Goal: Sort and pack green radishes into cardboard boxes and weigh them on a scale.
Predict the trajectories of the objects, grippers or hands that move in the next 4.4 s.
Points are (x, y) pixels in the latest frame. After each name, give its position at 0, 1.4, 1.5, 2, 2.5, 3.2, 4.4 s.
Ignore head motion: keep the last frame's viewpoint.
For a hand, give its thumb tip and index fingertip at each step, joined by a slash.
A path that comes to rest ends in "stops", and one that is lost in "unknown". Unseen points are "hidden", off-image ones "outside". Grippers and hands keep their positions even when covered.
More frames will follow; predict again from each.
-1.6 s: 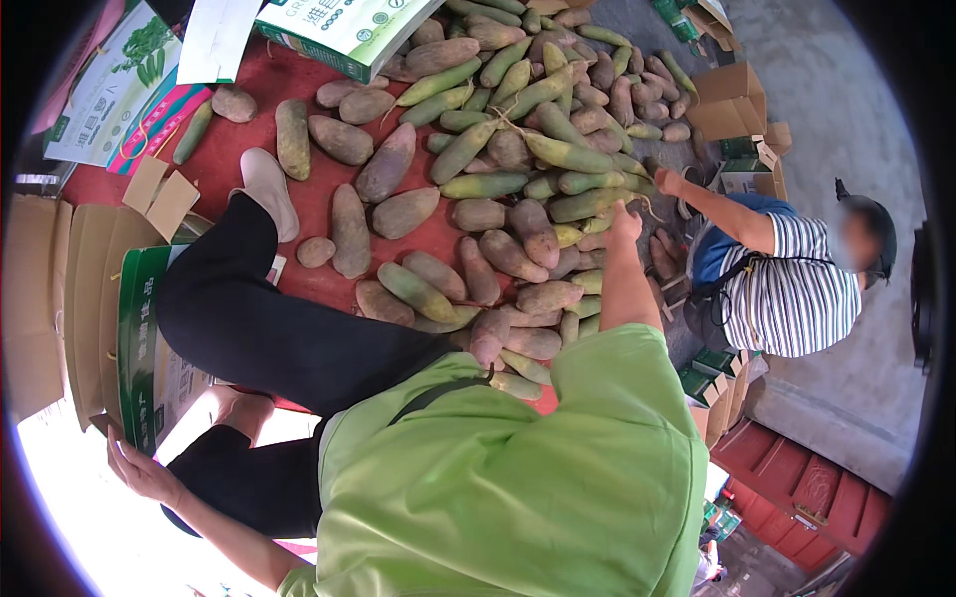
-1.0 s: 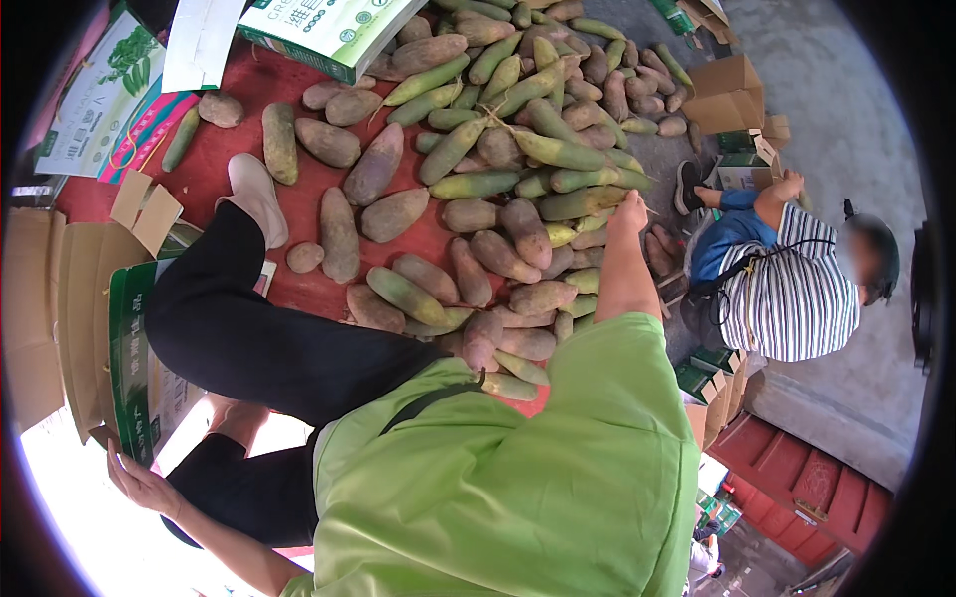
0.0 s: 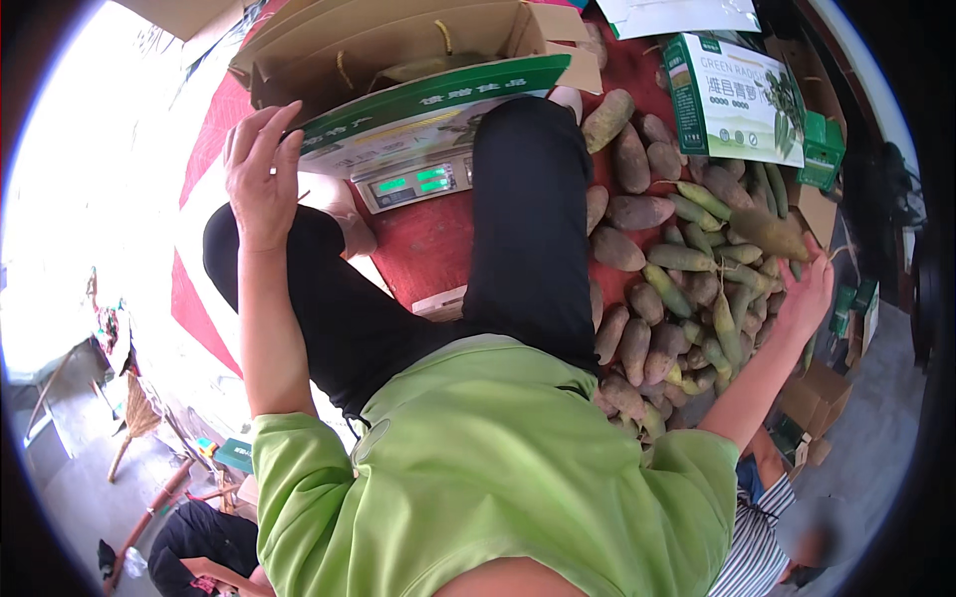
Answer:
dirt-covered green radish: (769, 234) hidden hidden hidden hidden hidden (457, 74)
long pale green radish: (726, 328) (726, 328) (726, 328) (726, 328) (726, 328) (726, 328) (696, 250)
left hand: (297, 133)/(294, 108) (307, 119)/(305, 104) (307, 120)/(306, 106) (283, 124)/(294, 108) (286, 118)/(295, 104) (306, 124)/(306, 107) (322, 145)/(319, 126)
right hand: (823, 258)/(813, 247) (655, 264)/(652, 258) (636, 283)/(633, 277) (595, 306)/(592, 305) (640, 297)/(640, 292) (703, 289)/(719, 283) (749, 265)/(757, 262)

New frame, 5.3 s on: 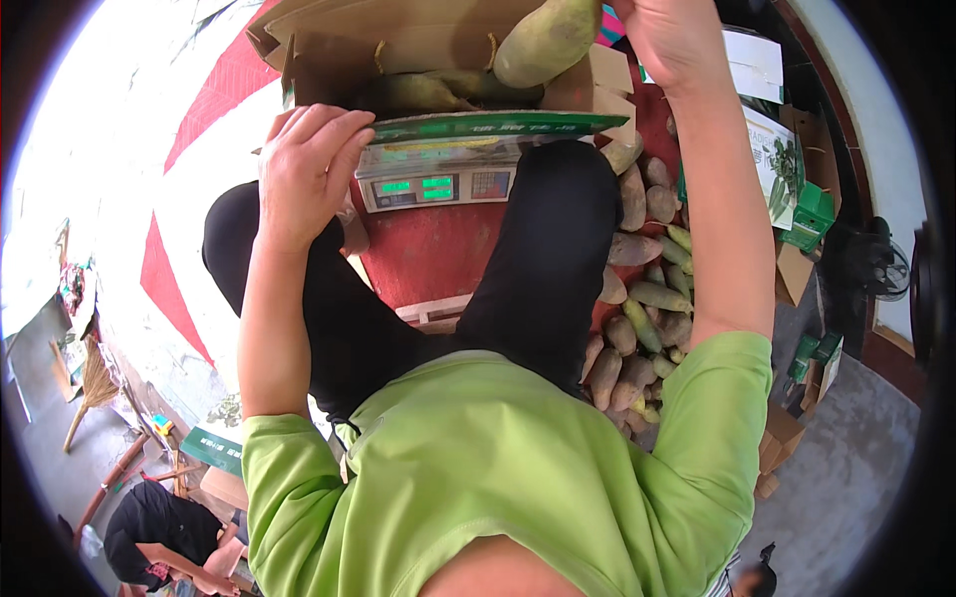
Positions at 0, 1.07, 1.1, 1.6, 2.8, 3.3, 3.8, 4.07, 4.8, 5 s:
green and white cardboard gift box: (445, 82) (445, 82) (445, 82) (445, 82) (428, 83) (462, 73) (288, 93) (178, 218) (232, 396) (235, 391)
long pale green radish: (547, 40) (405, 94) (405, 94) (405, 94) (405, 94) hidden hidden hidden hidden hidden
left hand: (362, 132)/(364, 119) (359, 110)/(360, 92) (359, 110)/(360, 92) (353, 113)/(355, 98) (364, 150)/(365, 139) (368, 138)/(367, 141) (170, 225)/(171, 223) (133, 335)/(128, 334) (188, 435)/(181, 427) (167, 379)/(162, 368)
right hand: outside (604, 275)/(602, 282) (601, 280)/(599, 289) (568, 304)/(568, 316) (620, 41)/(624, 15) outside outside (147, 117)/(149, 98) (203, 348)/(207, 334) (188, 240)/(192, 234)

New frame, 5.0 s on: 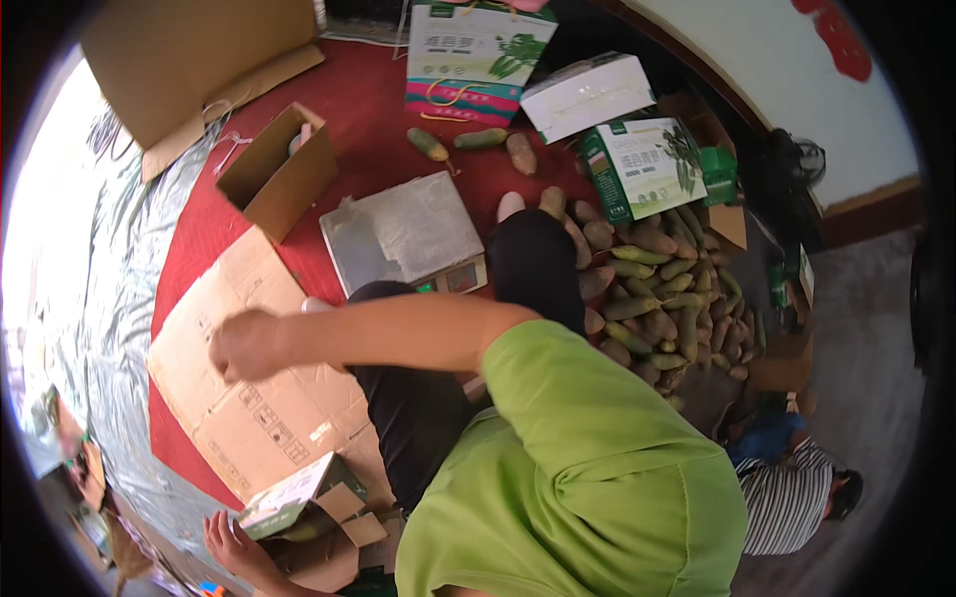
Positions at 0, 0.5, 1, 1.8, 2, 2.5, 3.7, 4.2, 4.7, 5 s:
green and white cardboard gift box: (645, 169) (645, 169) (645, 169) (651, 168) (645, 173) (646, 168) (633, 177) (701, 213) (579, 87) (439, 130)
left hand: (232, 528)/(222, 518) (397, 276)/(403, 262) (443, 256)/(447, 246) (438, 258)/(442, 244) (434, 256)/(439, 241) (429, 257)/(433, 243) (429, 259)/(434, 244) (426, 260)/(429, 246) (426, 268)/(427, 254) (434, 285)/(433, 264)
right hand: (235, 382)/(234, 377) (550, 180)/(550, 181) (613, 204)/(617, 199) (593, 155)/(592, 137) (594, 175)/(593, 158) (640, 215)/(637, 200) (678, 215)/(682, 214) (782, 234)/(783, 229) (705, 83)/(696, 77) (531, 140)/(526, 132)

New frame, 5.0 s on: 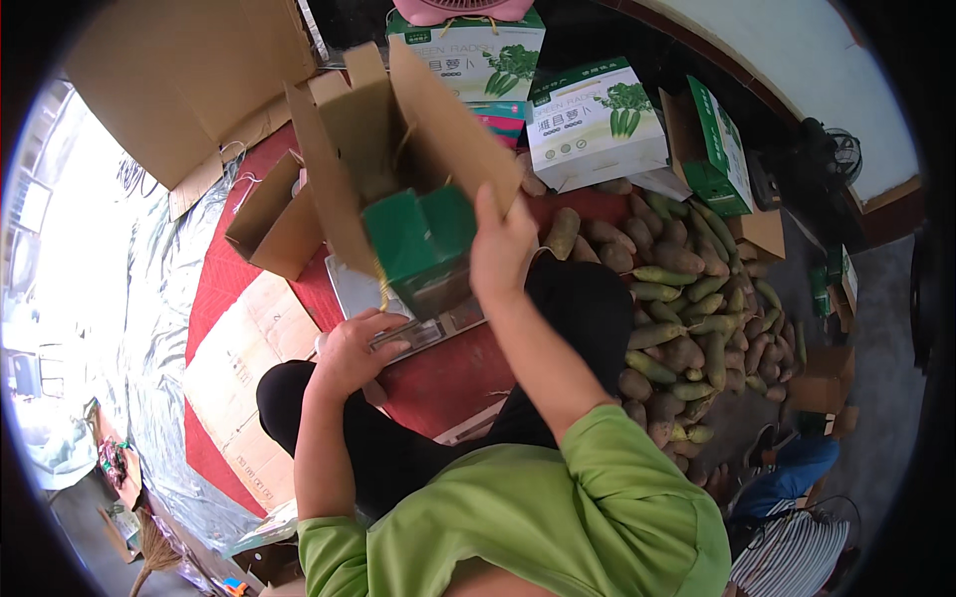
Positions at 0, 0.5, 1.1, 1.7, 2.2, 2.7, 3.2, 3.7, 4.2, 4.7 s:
green and white cardboard gift box: (406, 179) (374, 222) (368, 242) (412, 230) (398, 229) (400, 237) (409, 226) (403, 223) (396, 233) (394, 249)
green radish with muddy end: (656, 334) (656, 334) (656, 334) (656, 334) (656, 334) (656, 334) (646, 326) (643, 319) (653, 285) (499, 157)
left hand: (401, 344)/(401, 322) (370, 330)/(356, 288) (373, 273)/(373, 250) (323, 291)/(333, 277) (297, 302)/(299, 291) (299, 319)/(307, 303) (337, 316)/(336, 285) (354, 328)/(359, 295) (337, 329)/(342, 305) (334, 330)/(343, 315)
right hand: (484, 188)/(484, 177) (439, 281)/(449, 275) (388, 370)/(388, 345) (605, 283)/(602, 271) (645, 360)/(645, 356) (678, 323)/(685, 324) (678, 327)/(682, 319) (669, 319)/(670, 314) (683, 282)/(682, 273) (559, 89)/(539, 79)

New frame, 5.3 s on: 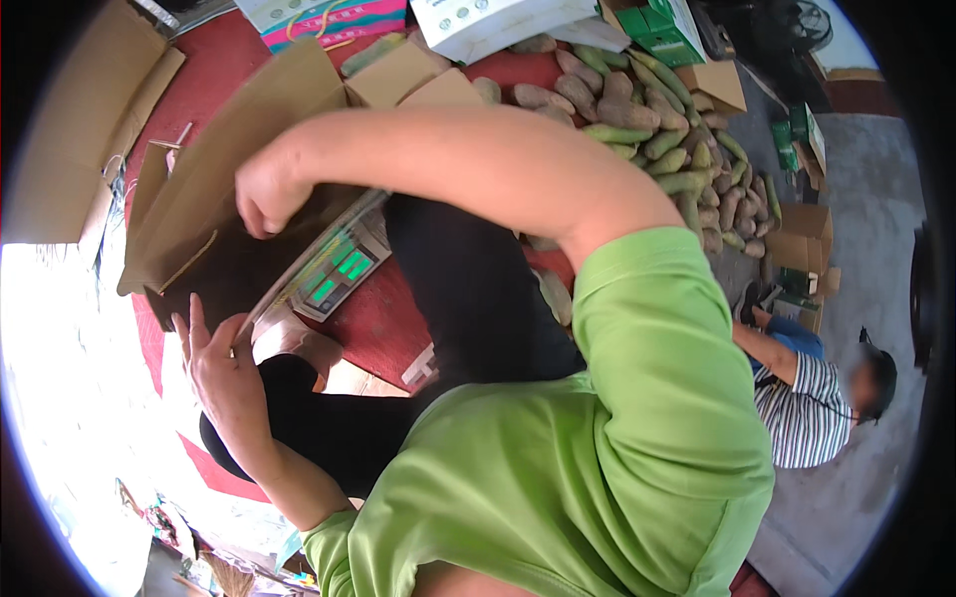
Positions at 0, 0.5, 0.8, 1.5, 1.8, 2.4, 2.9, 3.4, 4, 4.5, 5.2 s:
green and white cardboard gift box: (261, 194) (274, 205) (274, 205) (278, 203) (262, 218) (263, 213) (248, 240) (261, 195) stops
grey-green radish with yellow tip: (543, 300) (543, 300) (543, 300) (544, 277) (562, 205) (171, 259) hidden hidden hidden hidden hidden
muddy reddish-brown radish: (585, 304) (585, 304) (585, 304) (585, 304) (585, 304) (585, 304) (585, 304) (585, 304) (585, 304) (583, 300) (339, 81)
left hand: (238, 330)/(235, 318) (228, 324)/(219, 313) (219, 324)/(210, 316) (243, 336)/(238, 325) (246, 343)/(242, 327) (254, 345)/(249, 322) (232, 346)/(232, 323) (219, 331)/(213, 321) (207, 333)/(199, 314) (222, 340)/(221, 326) (234, 349)/(234, 325)
right hand: (271, 222)/(261, 227) (579, 195)/(572, 185) (574, 290)/(577, 286) (537, 300)/(549, 268) (574, 209)/(586, 181) (248, 241)/(204, 205) (222, 211)/(204, 171) (572, 276)/(578, 271) (566, 321)/(592, 313) (571, 311)/(578, 315) (427, 124)/(410, 44)

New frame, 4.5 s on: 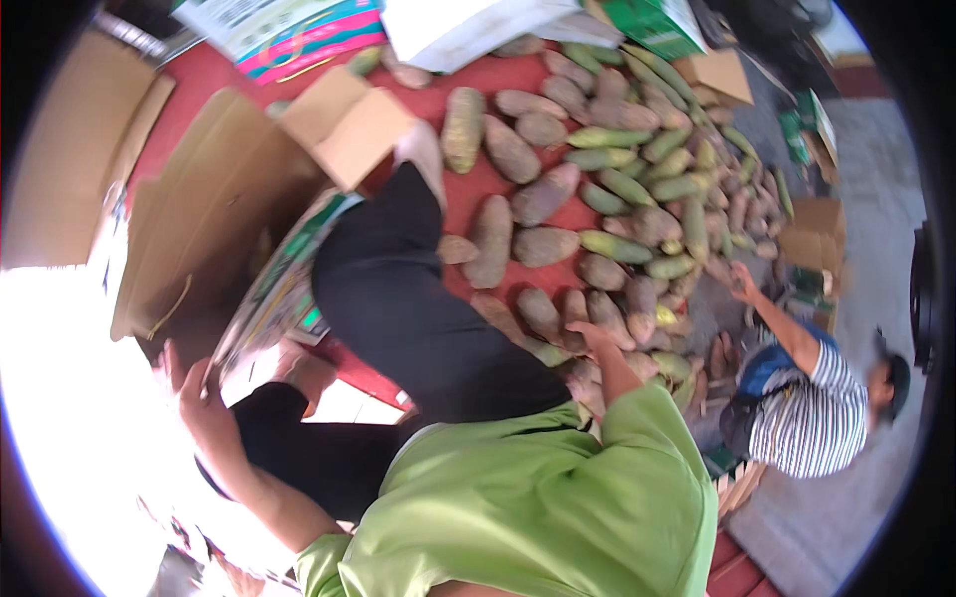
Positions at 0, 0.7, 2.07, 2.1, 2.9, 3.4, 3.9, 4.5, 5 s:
muddy reddish-brown radish: (575, 316) (251, 154) hidden hidden hidden hidden hidden hidden (289, 221)
plump purplish-brown radish: (641, 309) hidden (633, 300) (632, 299) (565, 304) (560, 294) stops
yellow-green radish: (666, 316) (666, 316) (666, 316) (666, 316) (666, 316) (641, 308) (636, 303) (632, 297) (638, 207)
left hand: (208, 379)/(206, 366) (219, 388)/(217, 365) (186, 364)/(180, 346) (185, 364)/(178, 346) (180, 366)/(169, 347) (177, 368)/(163, 346) (174, 373)/(164, 352) (192, 385)/(186, 369) (223, 386)/(217, 368)
right hand: (565, 327)/(574, 329) (354, 177)/(332, 89) (628, 316)/(641, 308) (628, 316)/(646, 307) (586, 299)/(593, 296) (645, 311)/(655, 315) (656, 300)/(660, 308) (629, 297)/(646, 293) (669, 220)/(685, 203)

